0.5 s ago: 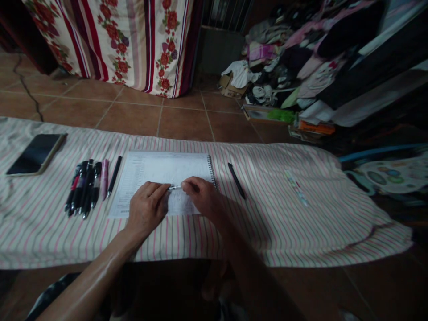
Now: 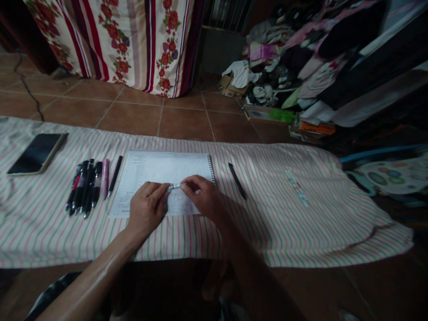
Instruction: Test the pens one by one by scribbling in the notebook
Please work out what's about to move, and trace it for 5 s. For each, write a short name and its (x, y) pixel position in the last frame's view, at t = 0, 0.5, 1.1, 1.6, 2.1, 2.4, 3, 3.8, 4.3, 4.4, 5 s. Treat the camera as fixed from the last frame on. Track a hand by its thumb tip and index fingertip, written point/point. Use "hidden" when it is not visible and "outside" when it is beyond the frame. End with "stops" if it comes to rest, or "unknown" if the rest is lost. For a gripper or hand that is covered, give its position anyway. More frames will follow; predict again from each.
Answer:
black and clear click pen: (169, 186) (170, 187) (171, 187) (169, 187) (165, 189) (165, 200) (193, 184) (180, 166) stops
left hand: (168, 193)/(171, 186) (166, 193)/(171, 186) (171, 192)/(176, 194) (169, 192)/(173, 192) (170, 186)/(172, 193) (171, 189)/(171, 199) (167, 197)/(174, 193) (161, 194)/(165, 193) stops
right hand: (183, 187)/(181, 186) (182, 185)/(180, 186) (180, 179)/(175, 176) (180, 177)/(175, 176) (178, 186)/(168, 176) (172, 191)/(160, 181) (178, 171)/(172, 171) (164, 171)/(164, 169) stops

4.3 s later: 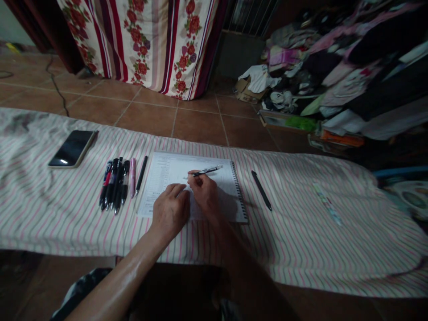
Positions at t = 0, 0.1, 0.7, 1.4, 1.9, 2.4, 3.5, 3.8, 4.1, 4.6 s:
black and clear click pen: (205, 172) (205, 172) (204, 172) (205, 174) (204, 182) (207, 187) (224, 192) (238, 199) (275, 200) (345, 208)
left hand: (186, 197)/(191, 197) (186, 197)/(191, 197) (186, 197)/(191, 197) (186, 196)/(191, 195) (187, 196)/(190, 195) (188, 197)/(190, 194) (189, 200)/(191, 195) (189, 203)/(191, 196) stops
right hand: (190, 176)/(187, 175) (191, 176)/(188, 174) (191, 176)/(188, 176) (191, 177)/(187, 177) (191, 180)/(187, 178) (194, 181)/(190, 179) (208, 195)/(203, 197) (220, 202)/(225, 188) (259, 204)/(254, 193) (338, 216)/(338, 210)

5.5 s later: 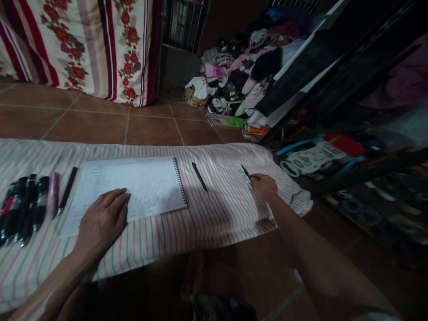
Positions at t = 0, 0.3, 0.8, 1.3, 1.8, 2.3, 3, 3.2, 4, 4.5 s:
black pen with clear mid-barrel: (42, 201) (42, 201) (42, 201) (42, 201) (42, 201) (42, 201) (42, 201) (42, 201) (46, 193) (51, 183)
left hand: (127, 205)/(131, 195) (126, 205)/(131, 195) (124, 204)/(130, 195) (97, 203)/(105, 199) outside/(13, 207) (35, 217)/(39, 208) (46, 207)/(47, 201) (47, 203)/(49, 199) (48, 197)/(49, 200) (34, 192)/(37, 190)
right hand: (253, 179)/(251, 177) (254, 181)/(250, 178) (203, 164)/(202, 160) (139, 180)/(140, 174) (120, 194)/(121, 189) (119, 193)/(119, 189) (126, 189)/(124, 186) (126, 188)/(123, 186) (126, 185)/(123, 183) (127, 185)/(125, 183)

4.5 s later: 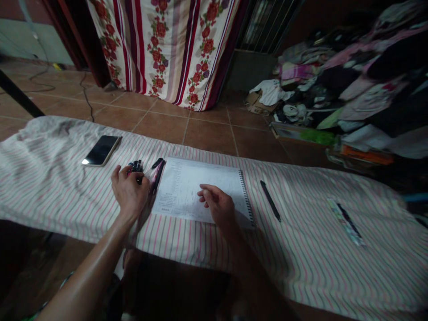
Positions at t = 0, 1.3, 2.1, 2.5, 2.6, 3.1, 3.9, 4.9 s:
black pen with clear mid-barrel: (150, 171) (188, 177) (194, 186) stops
left hand: (143, 176)/(142, 174) (194, 184)/(192, 178) (205, 190)/(200, 183) stops
right hand: (204, 191)/(199, 187) (207, 190)/(203, 186) (220, 185)/(215, 186) (219, 185)/(215, 185) (219, 185)/(215, 186) (216, 185)/(213, 183) (218, 186)/(216, 191) (220, 183)/(215, 191)

